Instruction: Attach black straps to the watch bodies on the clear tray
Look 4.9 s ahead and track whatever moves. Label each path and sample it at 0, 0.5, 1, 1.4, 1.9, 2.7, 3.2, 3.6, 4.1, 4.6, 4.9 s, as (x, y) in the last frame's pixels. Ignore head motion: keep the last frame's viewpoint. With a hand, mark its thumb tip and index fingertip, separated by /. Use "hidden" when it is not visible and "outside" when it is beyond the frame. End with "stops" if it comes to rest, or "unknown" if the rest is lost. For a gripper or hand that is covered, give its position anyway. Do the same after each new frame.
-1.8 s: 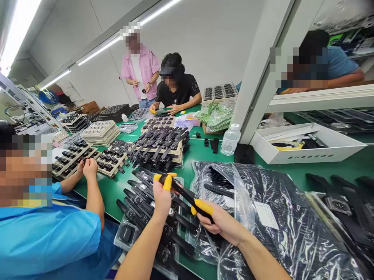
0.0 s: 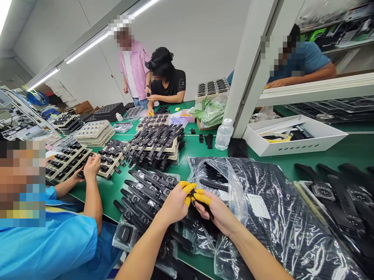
black watch with strap: (191, 194) (191, 195) (192, 195) (191, 196) (189, 187) (169, 205) hidden hidden hidden hidden hidden
black watch with strap: hidden hidden hidden hidden hidden hidden (141, 254) (130, 232) (117, 230) (120, 232) (117, 230)
black watch strap: hidden hidden hidden hidden hidden hidden hidden (205, 194) (203, 191) (206, 188) (201, 186)
left hand: (187, 198)/(198, 185) (190, 198)/(200, 189) (192, 200)/(199, 190) (191, 200)/(200, 191) (188, 193)/(193, 181) (139, 204)/(145, 201) (125, 236)/(132, 237) (126, 229)/(131, 232) (122, 230)/(123, 228) (119, 233)/(119, 233) (110, 233)/(115, 230)
right hand: (192, 194)/(197, 200) (193, 194)/(197, 199) (193, 195)/(197, 200) (192, 195)/(196, 201) (191, 192)/(194, 195) (184, 207)/(183, 206) (211, 196)/(206, 186) (212, 197)/(207, 188) (205, 194)/(198, 191) (203, 189)/(199, 186) (198, 191)/(196, 189)

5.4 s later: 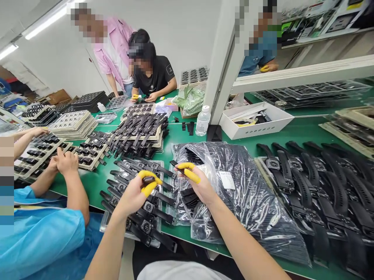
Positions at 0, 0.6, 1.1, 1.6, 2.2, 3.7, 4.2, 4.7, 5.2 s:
black watch with strap: (148, 181) (166, 171) (172, 175) (172, 175) (175, 172) (167, 176) (174, 176) stops
black watch strap: (180, 169) (179, 187) (182, 188) (184, 190) (187, 187) (184, 184) (185, 188) stops
left hand: (155, 182)/(156, 177) (168, 171)/(171, 163) (166, 178)/(178, 169) (168, 178)/(179, 169) (172, 175)/(179, 168) (161, 164)/(161, 159) (169, 178)/(180, 169) (173, 178)/(180, 168) (174, 178)/(181, 170)
right hand: (184, 169)/(179, 167) (170, 183)/(172, 180) (172, 175)/(174, 181) (173, 174)/(176, 180) (177, 171)/(181, 178) (174, 174)/(178, 177) stops

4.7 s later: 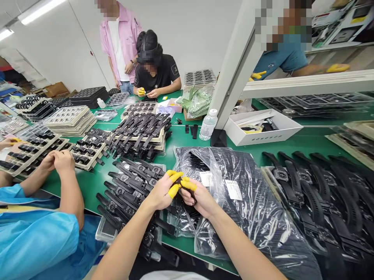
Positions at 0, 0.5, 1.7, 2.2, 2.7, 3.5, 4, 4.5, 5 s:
black watch with strap: (178, 182) (179, 181) (179, 186) (179, 173) (147, 201) hidden hidden hidden hidden
black watch strap: (191, 195) (192, 195) (191, 196) (192, 185) (168, 210) hidden hidden hidden hidden
clear tray of strapped watches: (134, 204) (134, 204) (134, 204) (134, 204) (134, 204) (142, 203) (138, 203) (137, 204) (139, 206)
left hand: (177, 185)/(184, 174) (178, 184)/(185, 177) (177, 191)/(183, 181) (171, 178)/(176, 163) (118, 200)/(127, 198) (90, 224)/(95, 227) (92, 231)/(90, 227) (93, 232)/(91, 226) (109, 226)/(110, 213)
right hand: (180, 181)/(182, 185) (180, 183)/(183, 186) (179, 185)/(184, 188) (180, 180)/(182, 182) (170, 202)/(169, 200) (174, 196)/(172, 196) (174, 196)/(172, 196) (174, 195)/(172, 196) (181, 183)/(179, 182)

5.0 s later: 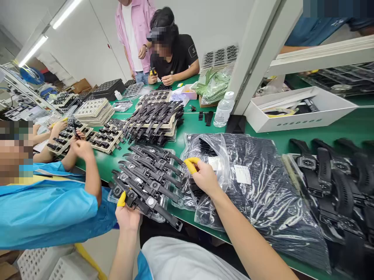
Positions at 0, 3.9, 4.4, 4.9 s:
clear tray of strapped watches: (148, 181) (346, 197) stops
left hand: (125, 195)/(126, 185) (185, 249)/(194, 256) (185, 228)/(191, 226) (158, 201)/(163, 196)

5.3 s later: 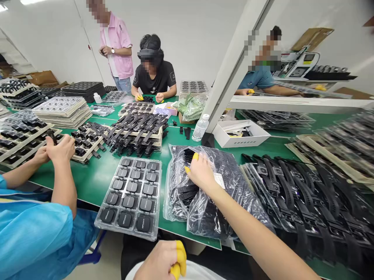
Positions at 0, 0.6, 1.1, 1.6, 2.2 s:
bunch of black straps: (191, 157) (190, 154) (188, 160) (184, 168) (185, 166)
left hand: (118, 191)/(115, 205) (68, 135)/(58, 148) (104, 175)/(89, 185) (48, 136)/(61, 150) (176, 237)/(173, 247)
right hand: (187, 167)/(194, 153) (191, 165)/(190, 153) (186, 163)/(182, 159) (183, 176)/(176, 176) (171, 240)/(180, 245)

